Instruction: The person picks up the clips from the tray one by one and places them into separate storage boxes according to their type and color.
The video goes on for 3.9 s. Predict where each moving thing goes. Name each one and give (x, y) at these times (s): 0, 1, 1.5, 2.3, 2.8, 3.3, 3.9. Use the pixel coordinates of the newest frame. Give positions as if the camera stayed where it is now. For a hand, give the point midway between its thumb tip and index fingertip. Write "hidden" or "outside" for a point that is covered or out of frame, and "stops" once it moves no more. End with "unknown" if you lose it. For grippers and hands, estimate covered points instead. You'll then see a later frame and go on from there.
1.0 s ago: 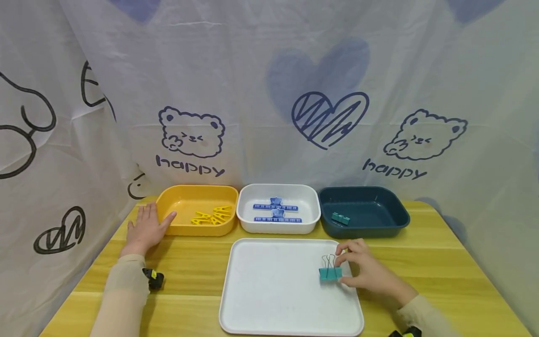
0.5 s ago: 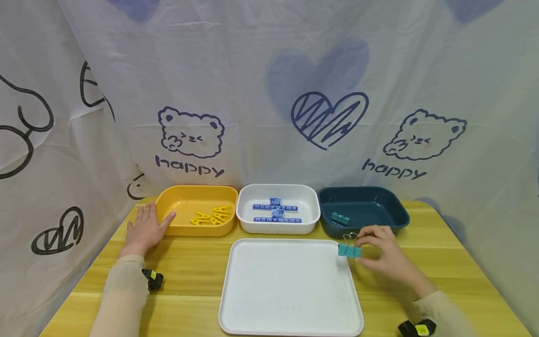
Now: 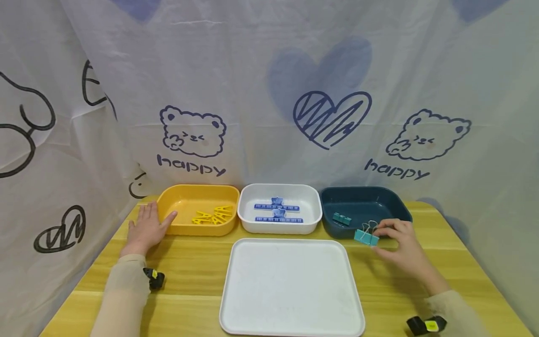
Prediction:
teal binder clip: (366, 237) (368, 215) (363, 208) (356, 209) (355, 212) (355, 213) hidden
right hand: (366, 240) (368, 220) (363, 212) (356, 212) (355, 214) (355, 217) unknown

